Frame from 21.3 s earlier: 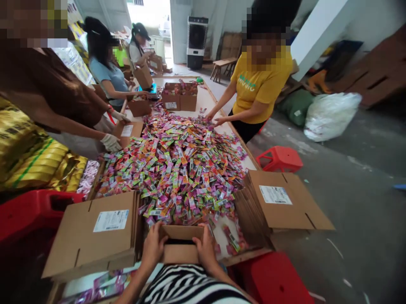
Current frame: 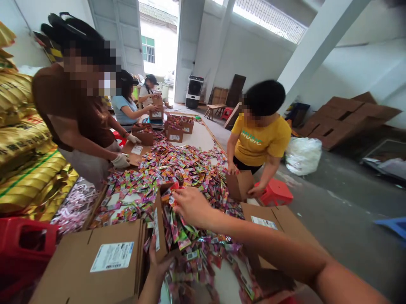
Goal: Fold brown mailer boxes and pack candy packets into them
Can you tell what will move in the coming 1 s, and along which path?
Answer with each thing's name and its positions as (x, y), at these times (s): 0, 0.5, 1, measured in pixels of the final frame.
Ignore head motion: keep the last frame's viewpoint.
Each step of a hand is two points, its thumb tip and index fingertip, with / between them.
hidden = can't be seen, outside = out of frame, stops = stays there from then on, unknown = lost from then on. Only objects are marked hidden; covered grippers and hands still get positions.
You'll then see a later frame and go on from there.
brown mailer box with white label: hidden (205, 202) (232, 192)
handful of colorful candy packets: (177, 217) (214, 197) (235, 183)
right hand: (174, 214)/(170, 203) (219, 202)/(218, 203) (237, 193)/(239, 196)

